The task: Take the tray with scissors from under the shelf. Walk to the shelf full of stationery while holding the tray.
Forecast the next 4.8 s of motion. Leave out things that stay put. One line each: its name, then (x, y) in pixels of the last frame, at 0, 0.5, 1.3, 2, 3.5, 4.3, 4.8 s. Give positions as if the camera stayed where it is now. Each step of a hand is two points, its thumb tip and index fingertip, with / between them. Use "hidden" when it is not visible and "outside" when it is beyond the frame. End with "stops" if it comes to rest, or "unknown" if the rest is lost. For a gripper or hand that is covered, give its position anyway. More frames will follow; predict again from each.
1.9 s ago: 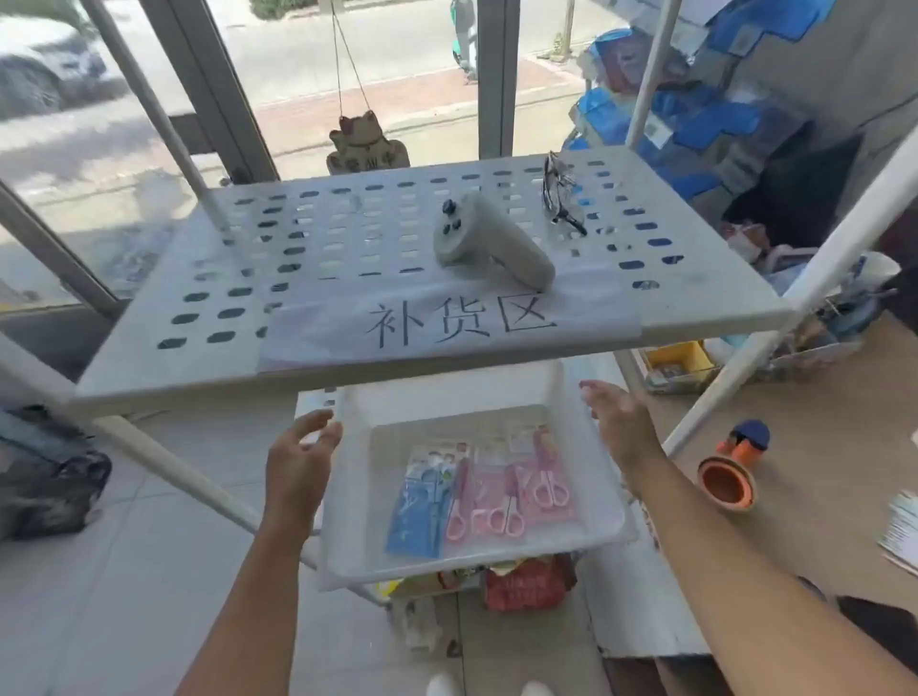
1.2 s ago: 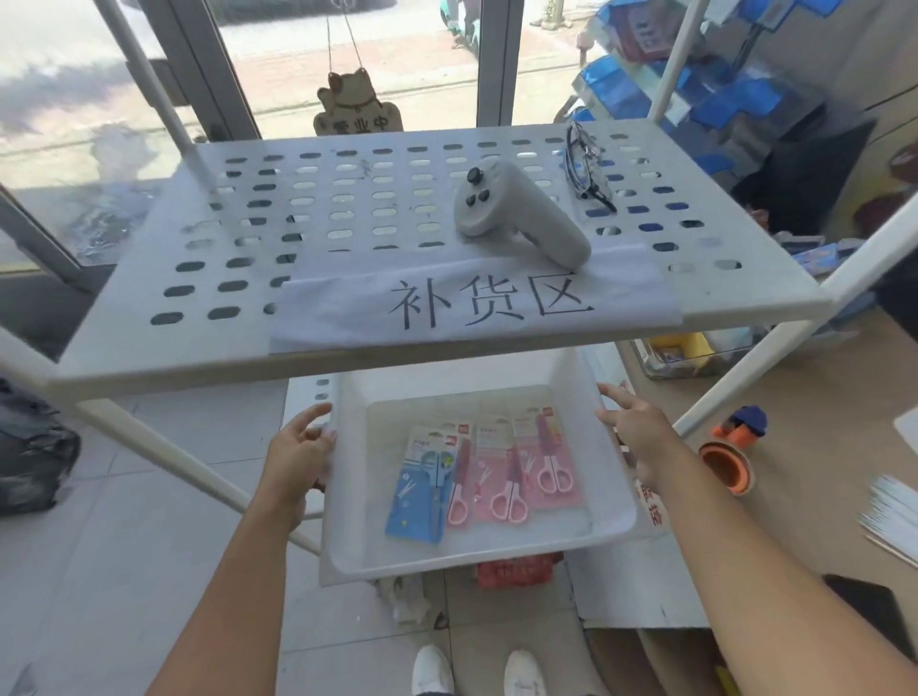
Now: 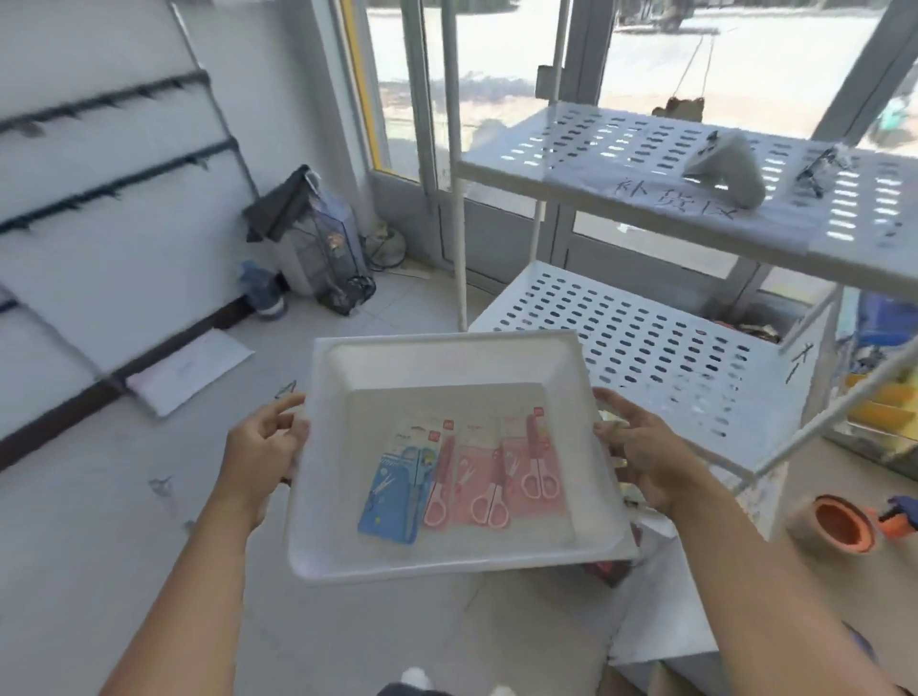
white plastic tray: (459, 453) (111, 609) outside outside outside outside outside
blue scissors package: (399, 487) (81, 671) outside outside outside outside outside
pink scissors package: (532, 461) (214, 557) outside outside outside outside outside
pink scissors package: (438, 475) (120, 633) outside outside outside outside outside
pink scissors package: (483, 472) (186, 591) outside outside outside outside outside
left hand: (304, 420)/(310, 397) outside outside outside outside outside outside
right hand: (594, 427)/(585, 390) (305, 472)/(285, 434) outside outside outside outside outside

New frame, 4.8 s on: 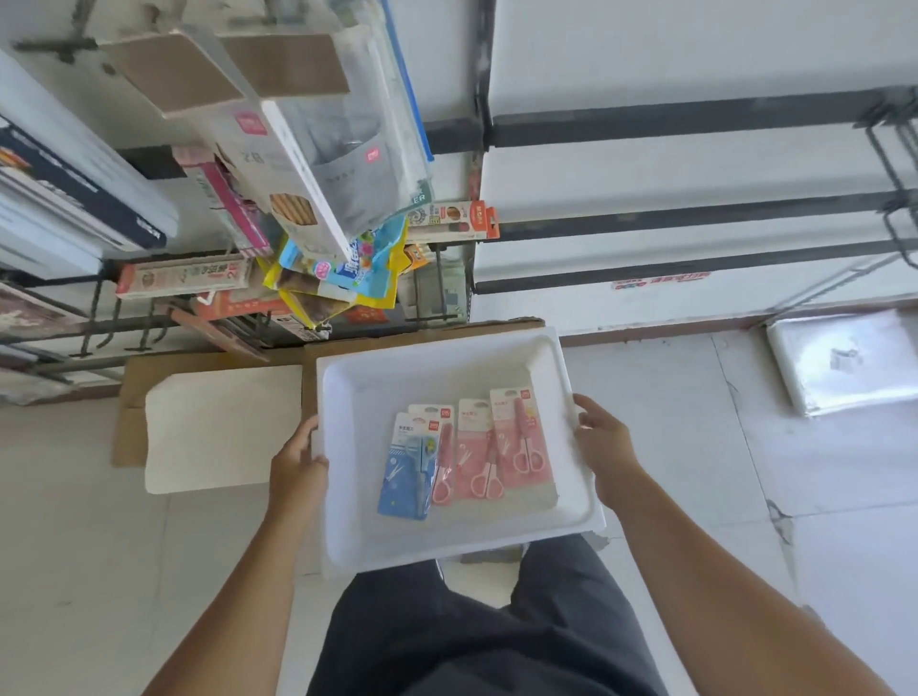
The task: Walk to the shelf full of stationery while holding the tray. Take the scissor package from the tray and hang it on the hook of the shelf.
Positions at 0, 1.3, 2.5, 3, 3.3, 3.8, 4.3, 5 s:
white plastic tray: (453, 448) (461, 430) stops
blue scissors package: (409, 466) (419, 448) (401, 431) (408, 360) (437, 232) hidden hidden hidden
pink scissors package: (521, 436) (513, 425) (484, 433) (517, 340) (603, 195) hidden hidden hidden
left hand: (318, 460)/(322, 417) (439, 469)/(401, 434) (394, 429)/(392, 417) (392, 365)/(393, 330) (426, 247)/(420, 199) unknown
right hand: (583, 439)/(563, 402) (498, 438)/(520, 403) (494, 419)/(495, 407) (541, 339)/(529, 335) (683, 164)/(666, 160) unknown

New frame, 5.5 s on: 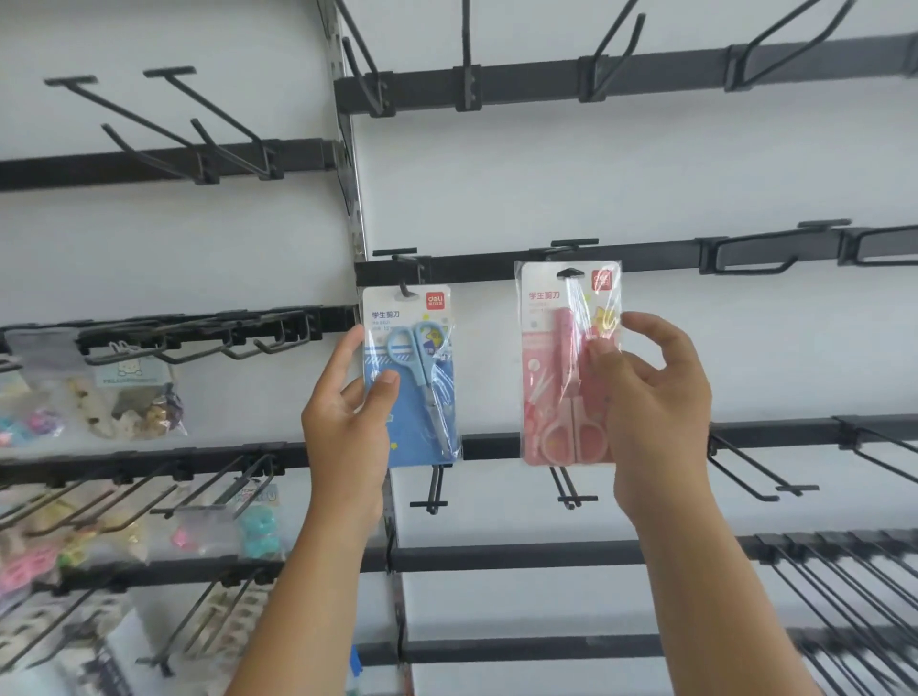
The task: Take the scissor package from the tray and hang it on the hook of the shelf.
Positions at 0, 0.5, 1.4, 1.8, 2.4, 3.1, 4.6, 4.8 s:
left hand: (394, 371)/(370, 323) (396, 369)/(372, 322) (390, 384)/(387, 347) (383, 448)/(384, 419) (309, 662)/(314, 637) outside outside outside
right hand: (601, 340)/(617, 317) (606, 326)/(611, 305) (598, 347)/(600, 324) (537, 440)/(532, 405) (411, 640)/(409, 602) outside outside outside

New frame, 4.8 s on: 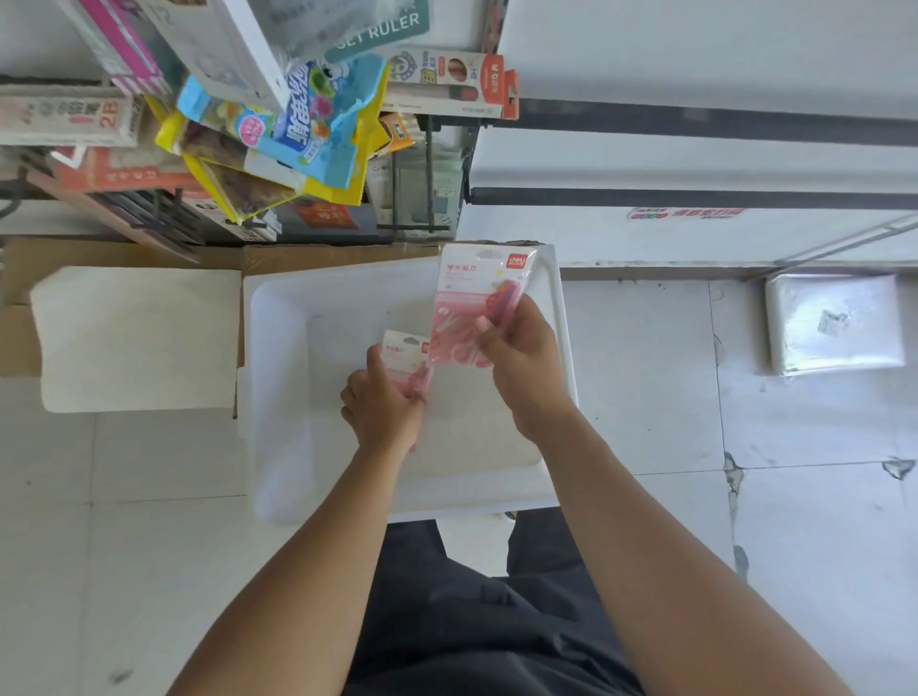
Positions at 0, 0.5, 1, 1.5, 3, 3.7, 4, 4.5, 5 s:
pink scissors package: (407, 377) (412, 335) (408, 305) (576, 323) hidden hidden hidden hidden hidden
pink scissors package: (479, 304) (494, 279) (559, 248) hidden hidden hidden hidden hidden hidden
left hand: (424, 379)/(379, 352) (411, 332)/(408, 316) (399, 311)/(398, 267) (508, 271)/(532, 146) unknown
right hand: (478, 318)/(481, 305) (492, 297)/(494, 282) (544, 279)/(544, 252) outside unknown

